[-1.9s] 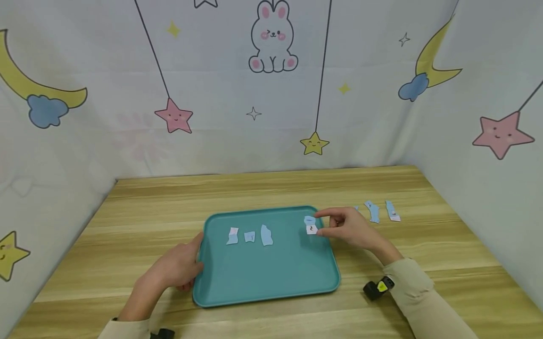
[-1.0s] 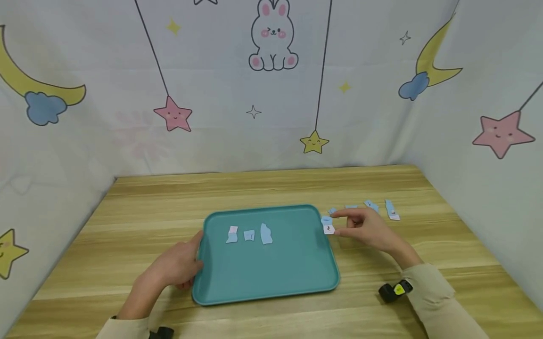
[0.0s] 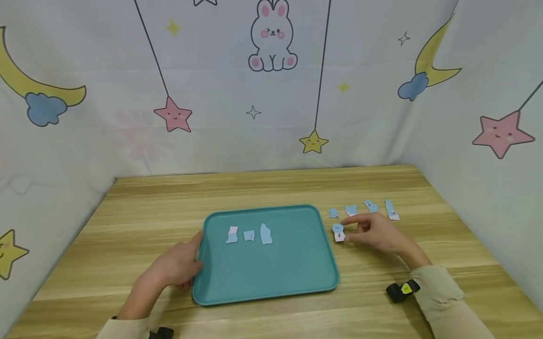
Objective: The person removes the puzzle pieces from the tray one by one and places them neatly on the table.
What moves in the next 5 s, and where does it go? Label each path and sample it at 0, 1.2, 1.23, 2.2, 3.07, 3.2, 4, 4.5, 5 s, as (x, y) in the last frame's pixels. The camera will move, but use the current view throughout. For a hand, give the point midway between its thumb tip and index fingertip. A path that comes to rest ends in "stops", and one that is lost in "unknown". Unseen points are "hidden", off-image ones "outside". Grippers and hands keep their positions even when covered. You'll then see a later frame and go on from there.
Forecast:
right hand: (338, 230) (338, 227) (338, 227) (333, 223) (310, 222) (307, 221) (280, 225) (272, 228) (266, 231)

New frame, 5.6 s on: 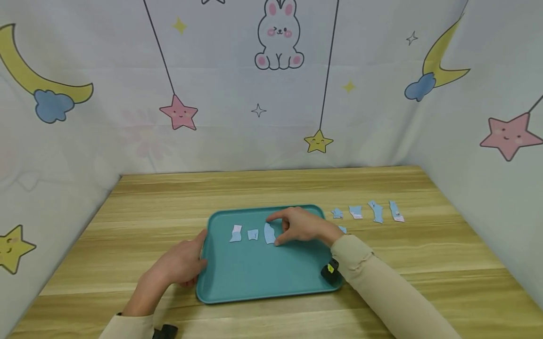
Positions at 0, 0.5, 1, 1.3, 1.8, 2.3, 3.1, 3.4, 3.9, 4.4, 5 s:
long light blue puzzle piece: (270, 234) (268, 234) (270, 235) (271, 235) (273, 234) (277, 234) (287, 236) (290, 236) (298, 236) (307, 234) (318, 235)

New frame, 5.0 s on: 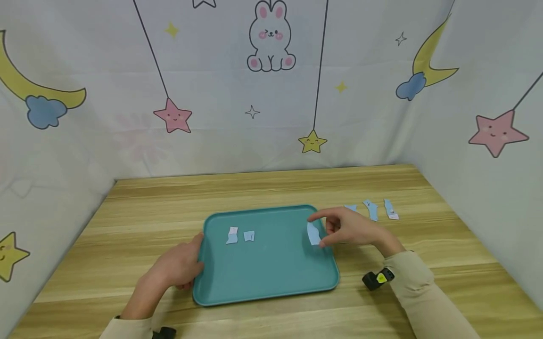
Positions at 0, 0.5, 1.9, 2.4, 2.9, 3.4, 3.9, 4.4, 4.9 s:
long light blue puzzle piece: (313, 234) (323, 234) (356, 224) stops
right hand: (309, 231) (319, 231) (350, 224) (352, 225) (351, 225) (352, 223) (352, 215) (341, 216) (338, 216)

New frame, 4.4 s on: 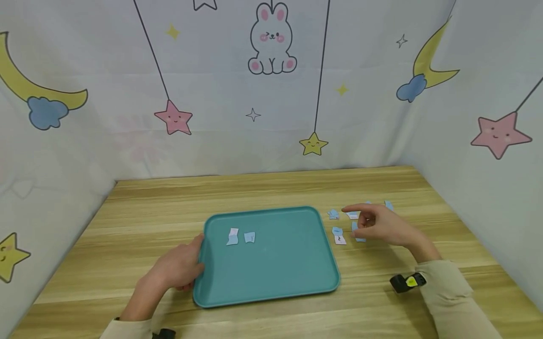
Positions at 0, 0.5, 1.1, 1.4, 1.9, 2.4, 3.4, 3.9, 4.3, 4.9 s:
right hand: (342, 221) (339, 221) (326, 219) (316, 219) (300, 220) (283, 222) (260, 232) (252, 236) stops

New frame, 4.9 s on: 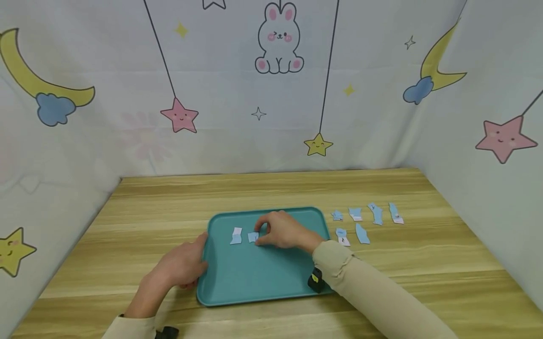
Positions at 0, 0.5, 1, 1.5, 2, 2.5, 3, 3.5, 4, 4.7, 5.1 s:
small square light blue puzzle piece: (253, 237) (256, 235) (263, 229) (270, 228) (281, 228) (298, 229) (312, 230) (324, 229) (338, 229) (366, 223) (376, 226)
right hand: (251, 237) (255, 233) (262, 228) (268, 227) (280, 228) (296, 229) (309, 230) (321, 230) (336, 230) (362, 223) (371, 225)

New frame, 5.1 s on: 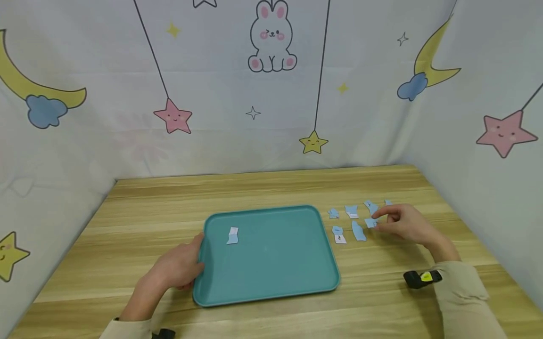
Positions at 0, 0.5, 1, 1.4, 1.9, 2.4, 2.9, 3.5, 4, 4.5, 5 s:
small square light blue puzzle piece: (371, 223) (380, 228) stops
right hand: (367, 222) (375, 227) (373, 222) (361, 215) (343, 214) (324, 214) (306, 215) (286, 220) (274, 223) (265, 225) (258, 227)

